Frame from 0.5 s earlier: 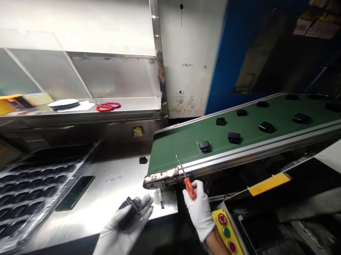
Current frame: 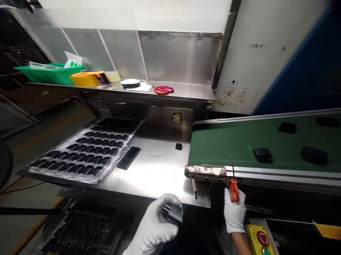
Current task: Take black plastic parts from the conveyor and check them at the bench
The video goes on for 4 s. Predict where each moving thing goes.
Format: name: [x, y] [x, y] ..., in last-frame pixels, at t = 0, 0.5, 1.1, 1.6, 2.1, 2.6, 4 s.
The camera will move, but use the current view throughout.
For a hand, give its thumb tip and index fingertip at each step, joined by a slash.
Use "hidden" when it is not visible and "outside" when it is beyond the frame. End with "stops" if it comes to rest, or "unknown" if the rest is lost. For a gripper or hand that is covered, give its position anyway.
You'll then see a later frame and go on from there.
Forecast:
orange air blow gun with metal nozzle: [234, 191] [226, 193] stops
black plastic part: [173, 213] [119, 189] [96, 185] [92, 187] [92, 186] [102, 184] [99, 183]
left hand: [180, 232]/[179, 208] [122, 203]/[124, 186] [100, 193]/[96, 181] [85, 193]/[98, 175] [86, 190]/[100, 176] [97, 192]/[107, 180] [92, 184]/[107, 173]
right hand: [227, 190]/[233, 192] [181, 207]/[185, 204] [86, 197]/[99, 194] [86, 202]/[95, 201] [89, 199]/[92, 200] [95, 200]/[103, 193] [97, 199]/[105, 189]

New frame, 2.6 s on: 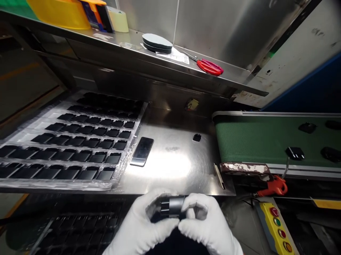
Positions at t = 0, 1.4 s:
black plastic part: [173, 207] [165, 206]
left hand: [182, 224]/[178, 200] [168, 213]/[168, 188]
right hand: [177, 233]/[178, 218] [171, 228]/[174, 211]

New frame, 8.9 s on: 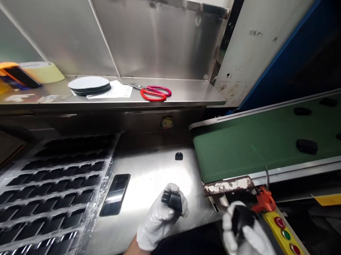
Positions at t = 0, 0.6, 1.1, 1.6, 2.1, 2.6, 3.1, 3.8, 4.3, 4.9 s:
black plastic part: [173, 200] [160, 235] outside outside [149, 249] [154, 251] [157, 252] [157, 250] [158, 238] outside
black plastic part: [242, 221] [185, 231] outside outside [187, 243] [182, 246] [185, 247] [183, 241] [180, 235] outside
left hand: [172, 216]/[175, 194] [172, 233]/[167, 213] [169, 248]/[167, 227] outside outside/[158, 237] outside/[167, 235] outside/[169, 236] outside/[171, 247] [159, 240]/[160, 246] outside/[183, 247]
right hand: [246, 223]/[233, 212] [183, 236]/[177, 224] outside/[186, 227] outside/[177, 243] outside/[175, 230] outside/[173, 231] outside/[174, 233] outside/[175, 245] [184, 238]/[184, 236] outside/[190, 252]

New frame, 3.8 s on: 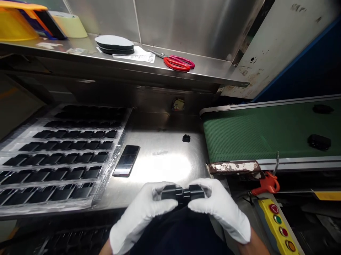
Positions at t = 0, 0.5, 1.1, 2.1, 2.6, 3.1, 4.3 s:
black plastic part: [172, 194] [169, 192] [184, 208] [158, 224] [160, 200] [175, 201] [167, 198]
black plastic part: [194, 193] [189, 192] [207, 214] [199, 227] [197, 201] hidden [187, 179]
left hand: [180, 202]/[184, 195] [169, 193]/[170, 197] [193, 215]/[193, 198] [176, 231]/[167, 227] [170, 218]/[170, 191] [181, 202]/[187, 194] [164, 189]/[173, 186]
right hand: [190, 208]/[187, 195] [193, 193]/[192, 193] [201, 224]/[199, 202] [191, 245]/[192, 213] [189, 223]/[191, 193] unknown

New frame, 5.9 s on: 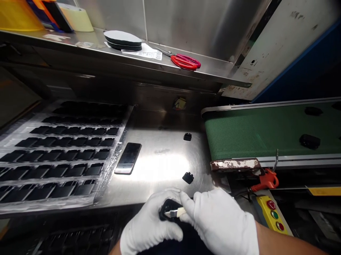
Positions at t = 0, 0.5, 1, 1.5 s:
black plastic part: [170, 210] [170, 203] [169, 193] [175, 177]
small cream-handled trimming knife: [176, 212] [176, 202] [205, 177] [210, 171]
left hand: [187, 243]/[185, 216] [186, 216]/[182, 201] [172, 185]/[174, 191] unknown
right hand: [183, 214]/[182, 196] [181, 204]/[186, 196] [206, 181]/[204, 173] [190, 187]/[193, 168]

